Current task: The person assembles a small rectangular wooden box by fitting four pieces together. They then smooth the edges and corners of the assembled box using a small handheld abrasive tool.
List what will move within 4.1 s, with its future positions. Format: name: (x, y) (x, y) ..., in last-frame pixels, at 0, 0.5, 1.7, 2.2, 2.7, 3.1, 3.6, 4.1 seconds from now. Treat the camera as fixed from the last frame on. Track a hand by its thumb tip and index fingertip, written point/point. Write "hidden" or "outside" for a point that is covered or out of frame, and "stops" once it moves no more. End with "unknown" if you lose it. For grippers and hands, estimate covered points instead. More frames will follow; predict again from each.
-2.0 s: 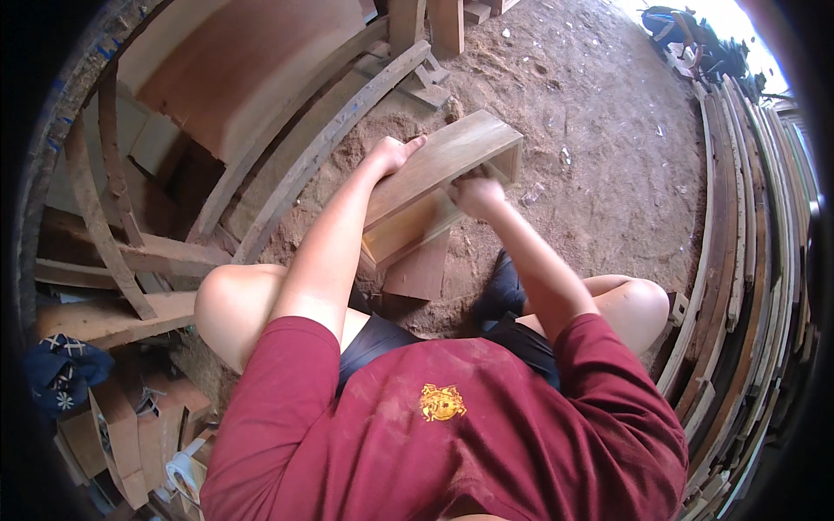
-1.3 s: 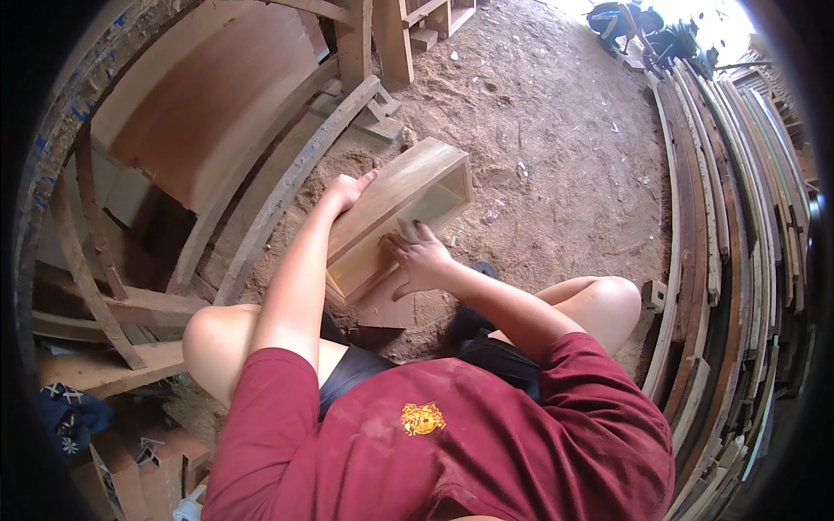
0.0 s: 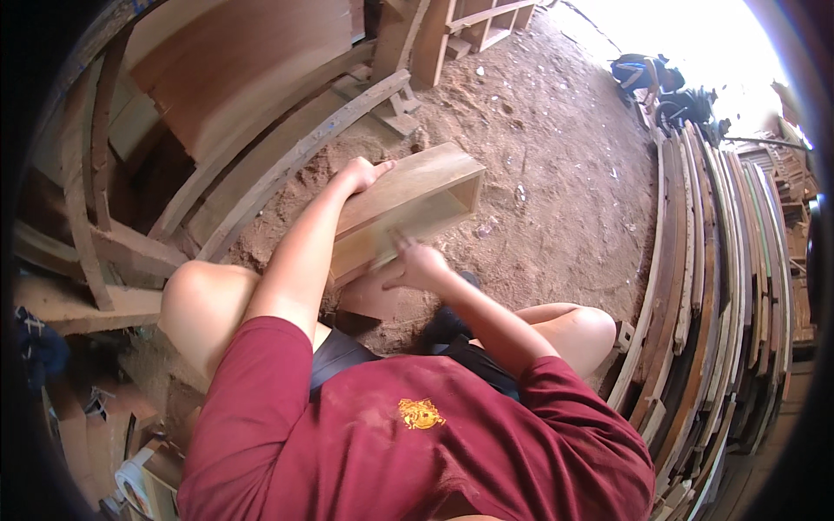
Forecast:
small piece of sandpaper: (395, 240) (350, 251) (342, 252) hidden hidden hidden hidden hidden
right hand: (392, 283)/(403, 228) (360, 304)/(345, 246) (358, 302)/(332, 250) (360, 298)/(337, 255) (360, 307)/(329, 251) (357, 306)/(326, 252) (361, 305)/(333, 256) (366, 302)/(333, 250)

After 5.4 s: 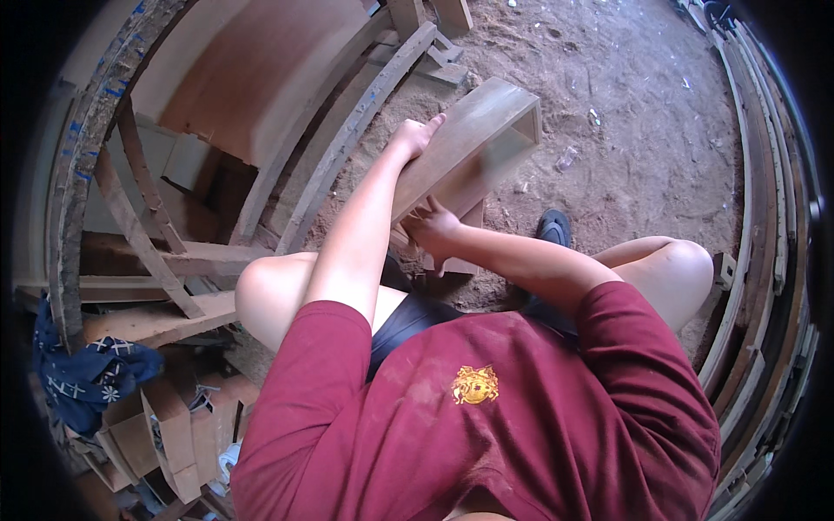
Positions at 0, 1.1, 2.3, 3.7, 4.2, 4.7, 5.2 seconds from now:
small piece of sandpaper: hidden hidden hidden (432, 221) (427, 222) (479, 173) (510, 145)
right hand: (446, 270)/(403, 224) (438, 271)/(400, 226) (471, 238)/(437, 180) (459, 275)/(423, 224) (456, 277)/(424, 224) (458, 238)/(470, 174) (479, 184)/(502, 140)

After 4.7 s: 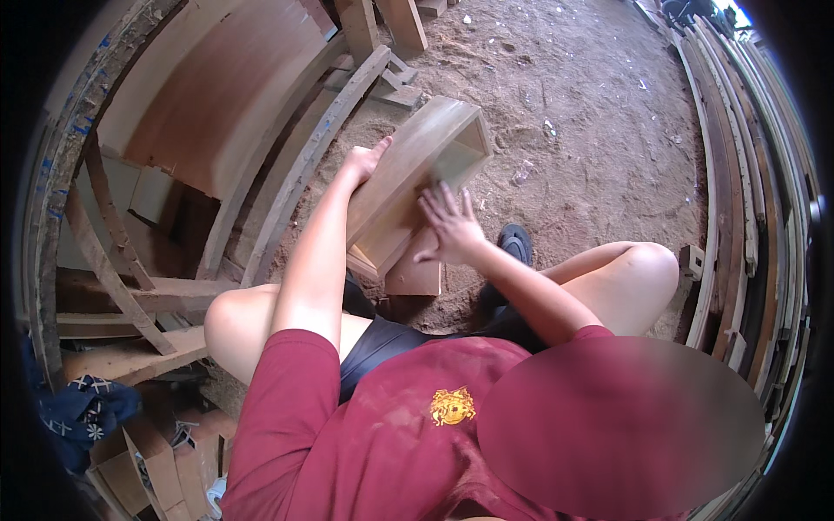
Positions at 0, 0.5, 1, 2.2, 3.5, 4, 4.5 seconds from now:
small piece of sandpaper: (434, 195) (463, 165) (472, 161) (462, 156) (394, 236) (370, 242) hidden
right hand: (417, 261)/(425, 197) (435, 206)/(456, 160) (442, 193)/(472, 158) (439, 199)/(461, 154) (408, 295)/(388, 238) (391, 301)/(361, 245) (385, 270)/(377, 210)

